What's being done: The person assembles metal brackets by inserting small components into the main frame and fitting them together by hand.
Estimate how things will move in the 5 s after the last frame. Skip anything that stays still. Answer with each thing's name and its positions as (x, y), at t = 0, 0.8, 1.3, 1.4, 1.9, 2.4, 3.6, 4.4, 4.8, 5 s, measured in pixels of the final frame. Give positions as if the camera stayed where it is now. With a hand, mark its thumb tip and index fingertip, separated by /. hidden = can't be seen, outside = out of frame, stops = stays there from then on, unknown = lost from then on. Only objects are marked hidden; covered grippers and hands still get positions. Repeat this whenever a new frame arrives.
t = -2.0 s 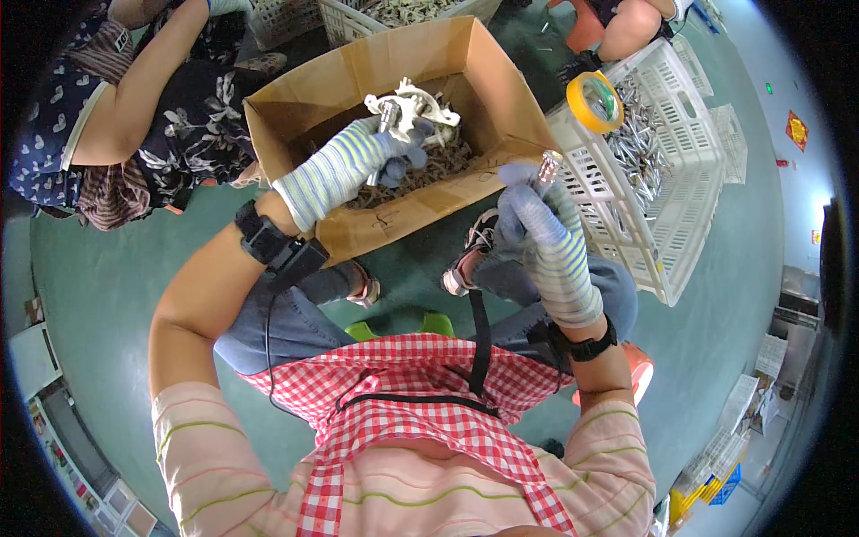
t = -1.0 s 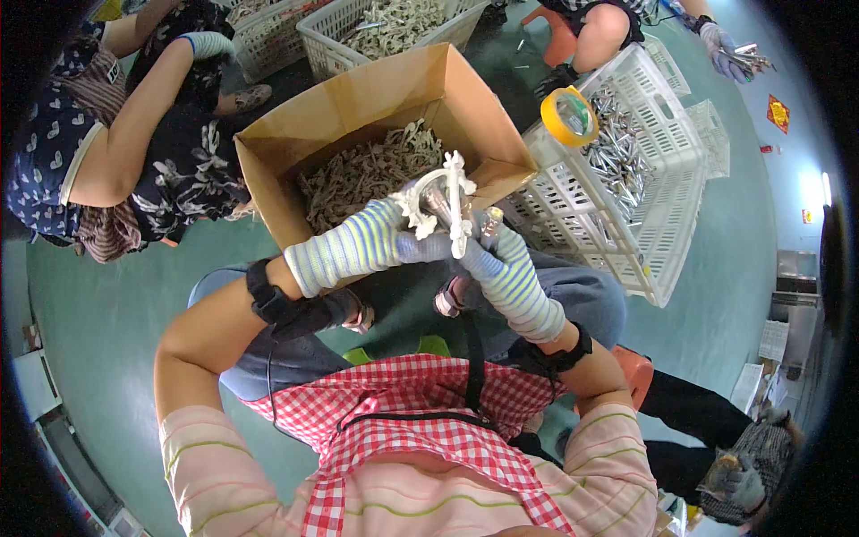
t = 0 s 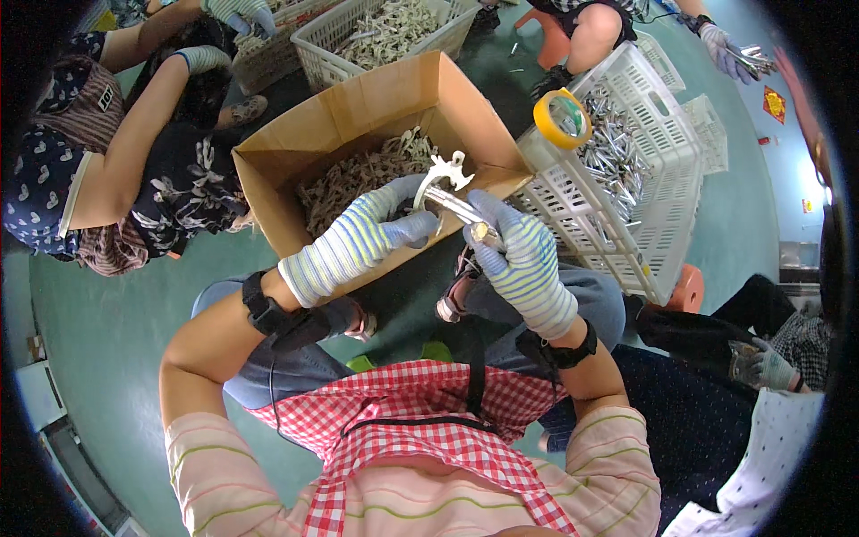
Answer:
white curved bracket: (440, 175) (433, 215) (430, 214) (430, 209) (438, 187) (436, 186) (434, 167) (426, 203) (363, 156) (372, 155)
white curved bracket: (454, 175) (447, 227) (446, 230) (452, 221) (487, 174) (483, 176) (495, 171) (454, 221) (394, 151) (405, 158)
silver metal pin: (481, 234) hidden hidden hidden (518, 210) (514, 212) (515, 204) (473, 245) (511, 215) (563, 201)
silver metal pin: (454, 205) hidden hidden hidden (463, 229) (464, 234) (451, 202) (426, 220) (375, 180) (382, 179)
silver metal pin: (466, 207) hidden hidden hidden (488, 202) (483, 203) (501, 197) (453, 237) (409, 208) (415, 208)
left hand: (435, 224)/(440, 192) (426, 232)/(432, 205) (430, 245)/(435, 234) (427, 245)/(432, 235) (432, 229)/(440, 224) (429, 229)/(439, 225) (416, 198)/(424, 173) (439, 252)/(452, 211) (397, 195)/(415, 173) (400, 189)/(419, 178)
right hand: (473, 234)/(478, 197) (452, 247)/(449, 207) (447, 256)/(441, 226) (445, 252)/(437, 230) (489, 215)/(468, 211) (484, 218)/(466, 211) (492, 213)/(479, 200) (442, 254)/(437, 241) (498, 200)/(476, 202) (563, 167)/(540, 168)

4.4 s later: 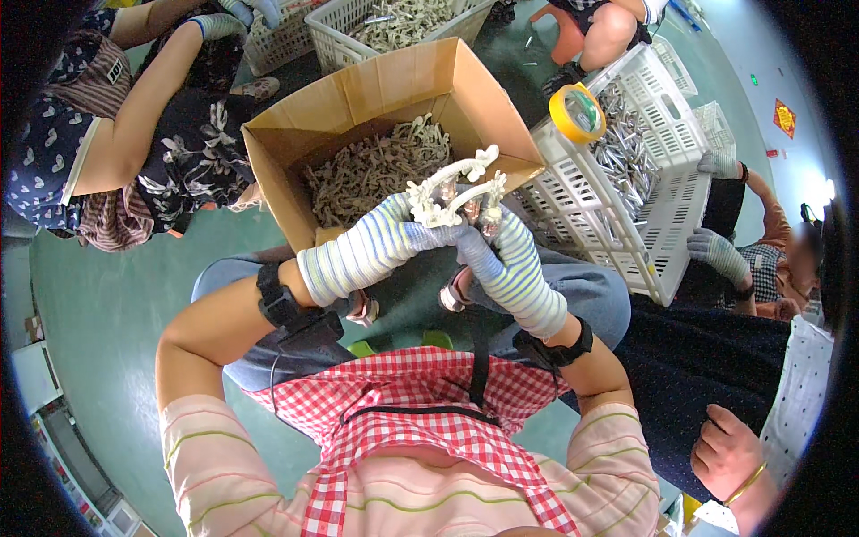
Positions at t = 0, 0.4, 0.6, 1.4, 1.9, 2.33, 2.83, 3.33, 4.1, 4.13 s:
white curved bracket: (447, 175) (387, 123) (396, 123) (402, 136) (430, 127) (443, 129) (448, 140) (451, 147) (449, 180) (448, 181)
white curved bracket: (474, 195) (418, 121) (429, 128) (460, 146) (529, 132) (527, 124) (517, 156) (525, 120) (466, 179) (465, 180)
silver metal pin: (491, 222) (531, 193) (581, 185) (541, 202) (565, 197) (576, 195) (591, 210) (595, 197) (501, 226) (502, 225)
silver metal pin: (447, 192) (397, 149) (404, 147) (422, 165) (440, 183) (445, 187) (448, 192) (452, 201) hidden hidden
silver metal pin: (472, 211) (430, 179) (436, 179) (489, 174) (538, 159) (540, 156) (531, 174) (543, 156) hidden hidden
left hand: (460, 223)/(472, 186) (420, 163)/(437, 146) (423, 157)/(442, 150) (443, 183)/(459, 169) (442, 174)/(471, 183) (448, 184)/(474, 193) (455, 196)/(475, 200) (456, 207)/(479, 211) (452, 224)/(464, 201) (453, 227)/(464, 204)
right hand: (460, 228)/(455, 216) (519, 177)/(496, 179) (582, 151)/(560, 151) (513, 189)/(495, 182) (546, 186)/(530, 166) (552, 181)/(552, 159) (550, 195)/(560, 171) (567, 182)/(564, 159) (461, 230)/(472, 216) (463, 227)/(471, 216)

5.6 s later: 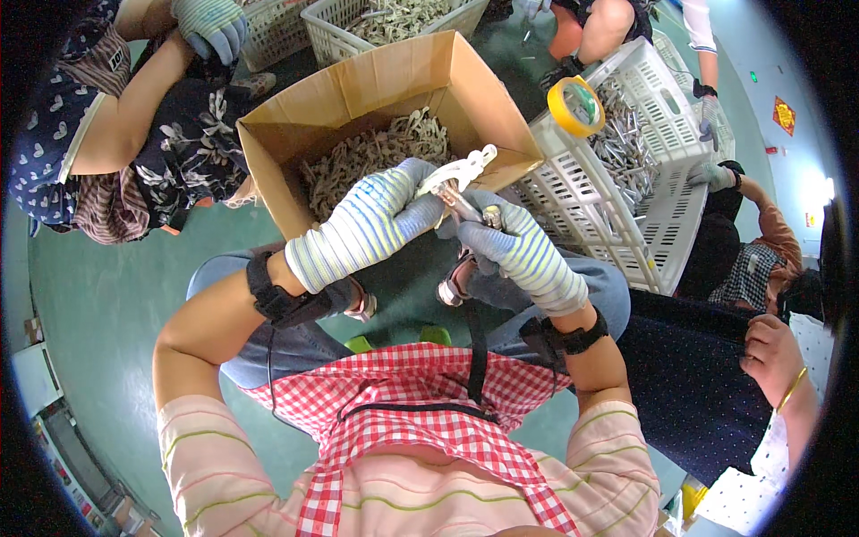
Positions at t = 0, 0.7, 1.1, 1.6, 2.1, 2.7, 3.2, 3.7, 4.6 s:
white curved bracket: (452, 172) (453, 184) (430, 167) (400, 132) hidden hidden hidden hidden hidden
white curved bracket: (467, 172) (475, 186) (459, 166) (409, 144) hidden hidden hidden hidden hidden
silver metal pin: (491, 217) (504, 223) (515, 224) (524, 213) (483, 231) (502, 217) (489, 229) (481, 231) (467, 195)
silver metal pin: (456, 204) (466, 217) (472, 208) (493, 191) (443, 206) (436, 196) (443, 216) (445, 228) (431, 203)
silver metal pin: (467, 207) (479, 217) (490, 205) (512, 196) (460, 205) (452, 196) (463, 212) (464, 222) (450, 194)
left hand: (440, 200)/(441, 184) (435, 204)/(451, 203) (425, 170)/(443, 207) (397, 133)/(411, 146) (461, 227)/(477, 204) (455, 209)/(464, 212) (459, 236)/(469, 217) (463, 258)/(473, 233) (464, 214)/(462, 210)
right hand: (465, 220)/(449, 207) (468, 234)/(463, 238) (484, 235)/(472, 236) (489, 214)/(469, 188) (450, 244)/(444, 255) (472, 214)/(471, 171) (458, 232)/(457, 176) (454, 238)/(450, 190) (444, 239)/(429, 229)

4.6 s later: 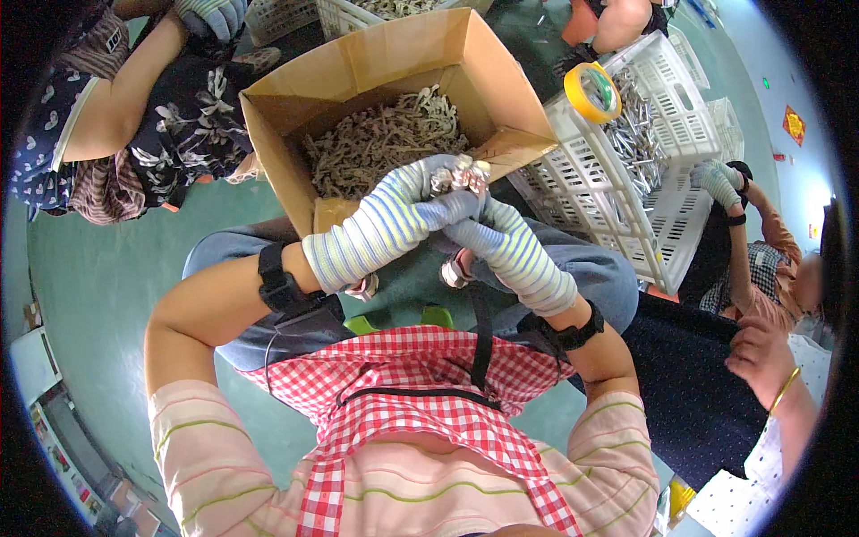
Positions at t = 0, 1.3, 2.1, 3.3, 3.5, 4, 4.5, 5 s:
silver metal pin: (479, 176) (494, 237) (493, 237) (475, 221) (456, 240) (441, 252) (433, 219) (425, 207)
silver metal pin: (442, 183) (454, 223) (452, 228) (432, 213) (415, 233) (406, 245) (412, 209) (402, 201)
silver metal pin: (462, 173) (474, 227) (473, 231) (453, 215) (433, 235) (422, 245) (428, 202) (416, 193)
left hand: (477, 195)/(474, 191) (480, 254)/(505, 200) (482, 255)/(503, 212) (477, 260)/(492, 219) (474, 279)/(494, 244) (466, 291)/(492, 253) (464, 235)/(482, 238) (470, 239)/(457, 239)
right hand: (454, 220)/(438, 209) (468, 226)/(449, 200) (464, 233)/(438, 210) (442, 252)/(424, 203) (437, 270)/(425, 213) (427, 286)/(409, 232) (450, 255)/(421, 257) (439, 262)/(420, 245)

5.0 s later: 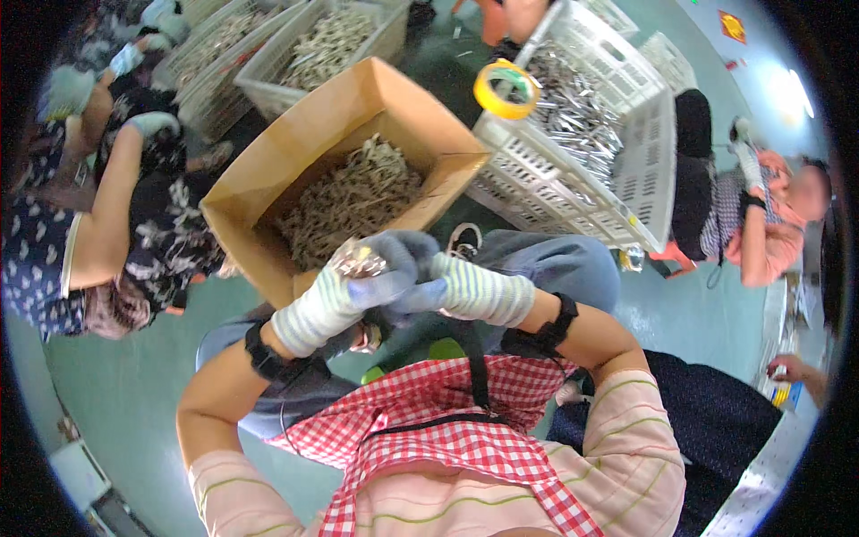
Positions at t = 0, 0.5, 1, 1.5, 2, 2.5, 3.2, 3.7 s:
silver metal pin: (368, 262) (382, 253) (411, 235) (399, 231) (414, 214) (407, 220) (412, 243) (424, 239)
silver metal pin: (346, 263) (365, 254) (367, 258) (372, 257) (384, 233) (377, 234) (375, 253) (391, 250)
silver metal pin: (356, 252) (371, 241) (383, 247) (383, 241) (396, 217) (388, 216) (393, 246) (405, 240)
left hand: (409, 280)/(404, 281) (417, 272)/(427, 247) (418, 255)/(430, 247) (413, 255)/(425, 252) (401, 240)/(415, 230) (389, 227)/(407, 217) (416, 267)/(424, 267) (418, 274)/(436, 232)
right hand: (395, 306)/(379, 294) (394, 295)/(375, 257) (396, 284)/(382, 279) (394, 277)/(384, 286) (404, 243)/(387, 256) (403, 253)/(381, 268) (396, 298)/(375, 281) (396, 278)/(390, 281)

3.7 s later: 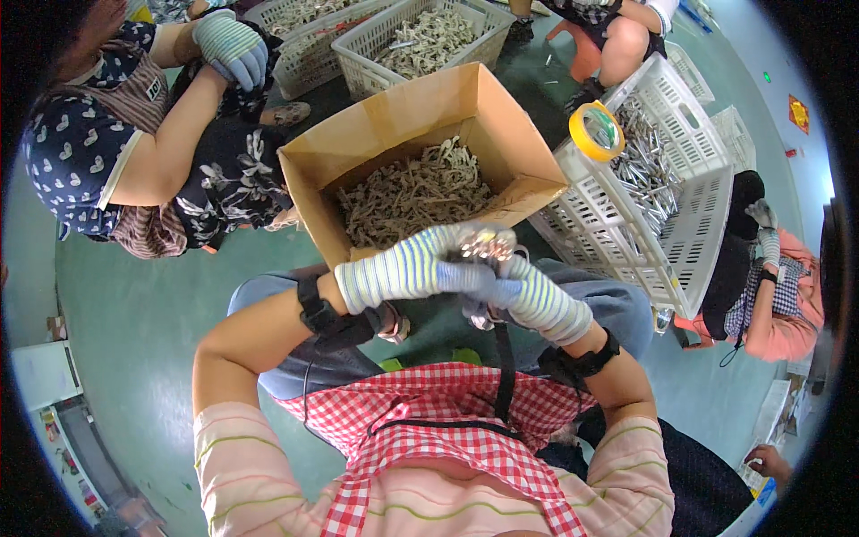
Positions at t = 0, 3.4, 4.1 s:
silver metal pin: (502, 247) (569, 100) (570, 102)
silver metal pin: (468, 248) (542, 84) (545, 86)
silver metal pin: (485, 243) (555, 92) (558, 94)
right hand: (466, 276)/(457, 277) (541, 100)/(526, 114) (537, 98)/(524, 106)

